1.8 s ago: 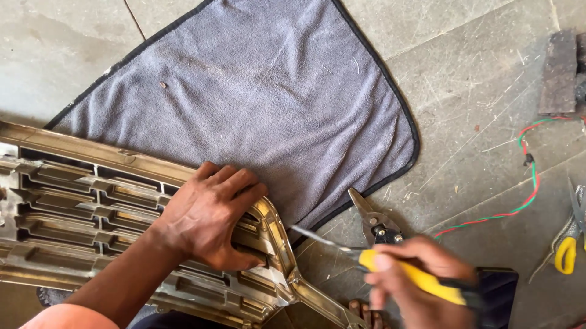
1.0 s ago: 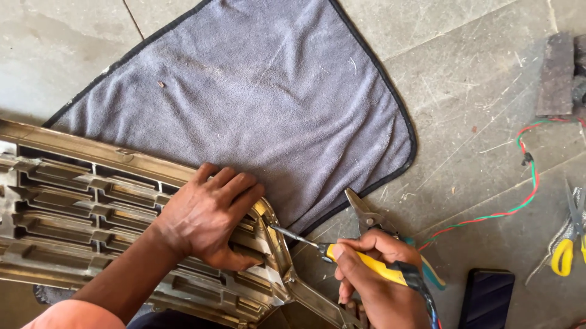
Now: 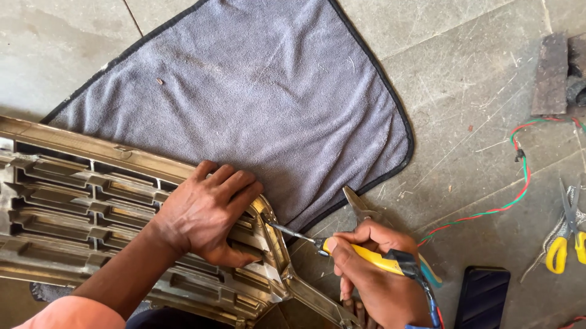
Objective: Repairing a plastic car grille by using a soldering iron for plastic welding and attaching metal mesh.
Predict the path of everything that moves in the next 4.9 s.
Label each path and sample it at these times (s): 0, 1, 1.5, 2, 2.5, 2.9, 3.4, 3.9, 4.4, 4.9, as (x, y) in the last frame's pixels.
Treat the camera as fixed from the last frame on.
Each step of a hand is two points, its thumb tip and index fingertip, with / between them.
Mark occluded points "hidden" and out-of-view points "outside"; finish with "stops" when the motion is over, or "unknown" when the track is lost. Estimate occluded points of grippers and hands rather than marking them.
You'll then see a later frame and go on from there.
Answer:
yellow soldering iron: (363, 255) (365, 246) (361, 275) (352, 282) (355, 275) (357, 268) (357, 265) (358, 261) (383, 285) (446, 279)
left hand: (253, 257)/(255, 184) (253, 255)/(256, 184) (254, 257)/(255, 185) (251, 260)/(253, 187) (253, 259)/(252, 187) (252, 260)/(252, 186) (253, 260)/(250, 186) (253, 259)/(251, 185) (255, 257)/(255, 185) (250, 260)/(266, 193)
right hand: (333, 245)/(334, 249) (339, 241)/(338, 245) (341, 263)/(341, 261) (334, 266)/(337, 264) (331, 262)/(334, 263) (332, 258)/(334, 262) (328, 249)/(331, 257) (329, 250)/(333, 256) (369, 260)/(368, 269) (431, 261)/(427, 261)

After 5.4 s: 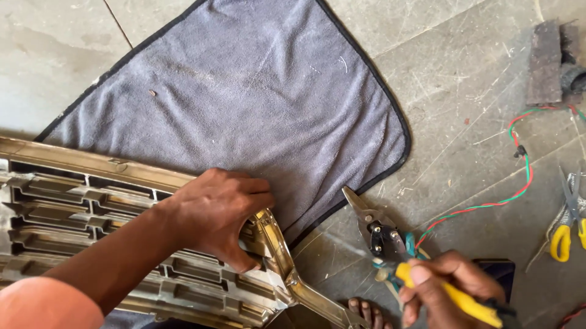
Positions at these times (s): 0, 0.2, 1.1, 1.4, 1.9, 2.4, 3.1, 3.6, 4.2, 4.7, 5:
yellow soldering iron: (436, 287) (383, 302) (406, 284) (388, 293) (365, 298) (399, 273) (399, 269) (412, 273) (385, 277) (411, 277) (389, 278)
plastic car grille: (112, 228) (113, 224) (106, 233) (106, 230) (108, 232) (100, 228) (103, 227) (102, 229) (100, 227) stops
left hand: (252, 262)/(266, 204) (250, 265)/(265, 205) (264, 274)/(260, 222) (264, 272)/(260, 218) (265, 268)/(261, 216) (262, 269)/(255, 215) (264, 268)/(256, 213) (261, 266)/(256, 217) (255, 265)/(258, 213) (256, 265)/(262, 213) (257, 266)/(265, 209)
right hand: (419, 272)/(414, 271) (381, 284)/(382, 285) (393, 273)/(393, 269) (375, 282)/(378, 273) (355, 276)/(363, 283) (399, 241)/(395, 246) (386, 276)/(384, 268) (403, 248)/(393, 266) (371, 284)/(372, 259) (398, 252)/(391, 259) (378, 258)/(368, 274)

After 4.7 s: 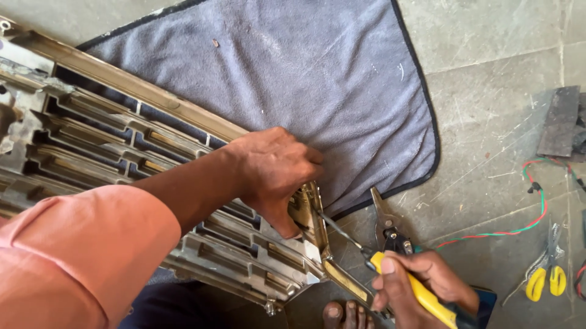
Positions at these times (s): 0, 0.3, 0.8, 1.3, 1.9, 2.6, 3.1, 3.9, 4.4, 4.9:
yellow soldering iron: (403, 279) (388, 275) (381, 273) (380, 271) (369, 278) (389, 276) (393, 262) (386, 260) (378, 262) (372, 263)
right hand: (395, 254)/(384, 261) (381, 255)/(366, 269) (364, 271)/(365, 253) (364, 275)/(363, 252) (353, 257)/(358, 266) (370, 261)/(366, 257) (379, 243)/(373, 251) (369, 246)/(368, 245) (359, 254)/(363, 247) (360, 262)/(355, 248)

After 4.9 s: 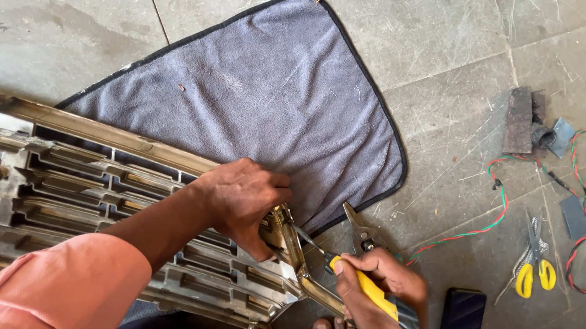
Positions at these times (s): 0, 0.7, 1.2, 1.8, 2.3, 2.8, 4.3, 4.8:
yellow soldering iron: (360, 279) (370, 270) (378, 254) (377, 250) (367, 263) (356, 274) (364, 276) (348, 283)
plastic car grille: (108, 207) (107, 209) (112, 205) (111, 206) (110, 208) (106, 209) (104, 206) (97, 214)
left hand: (266, 256)/(267, 207) (264, 259)/(272, 206) (272, 258)/(275, 202) (268, 261)/(282, 199) (271, 258)/(277, 202) (266, 258)/(273, 201) (266, 258)/(273, 203) (263, 260)/(271, 206)
right hand: (347, 279)/(343, 265) (352, 258)/(351, 261) (360, 246)/(354, 247) (356, 246)/(352, 248) (345, 261)/(344, 253) (334, 269)/(338, 265) (344, 269)/(350, 271) (342, 277)/(347, 271)

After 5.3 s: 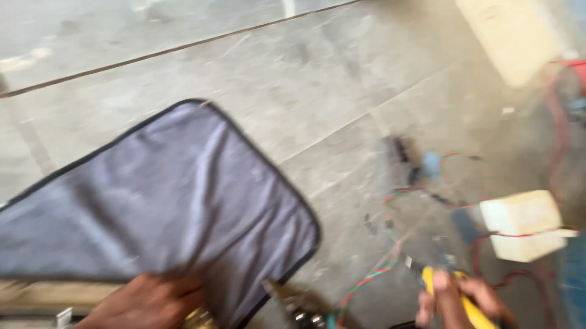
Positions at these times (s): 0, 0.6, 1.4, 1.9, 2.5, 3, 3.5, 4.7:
yellow soldering iron: (453, 294) (411, 186) stops
plastic car grille: (64, 311) outside outside outside outside outside outside outside
left hand: (182, 320)/(197, 294) outside/(184, 300) outside/(202, 299) outside/(198, 284) outside/(196, 294) (161, 325)/(198, 286) (155, 321)/(192, 290) (165, 327)/(185, 304)
right hand: (447, 265)/(444, 274) (403, 195)/(392, 191) (345, 292)/(339, 288) unknown

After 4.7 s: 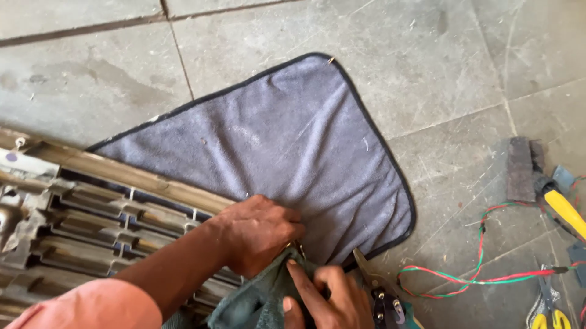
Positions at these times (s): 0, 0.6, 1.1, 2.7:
plastic car grille: (105, 233) (109, 230) (109, 234) (134, 248)
left hand: (272, 255)/(288, 242) (268, 247)/(286, 238) (272, 250)/(289, 237) (285, 310)/(300, 235)
right hand: (289, 303)/(292, 269) (295, 298)/(303, 252) (289, 299)/(296, 251) (345, 326)/(344, 302)

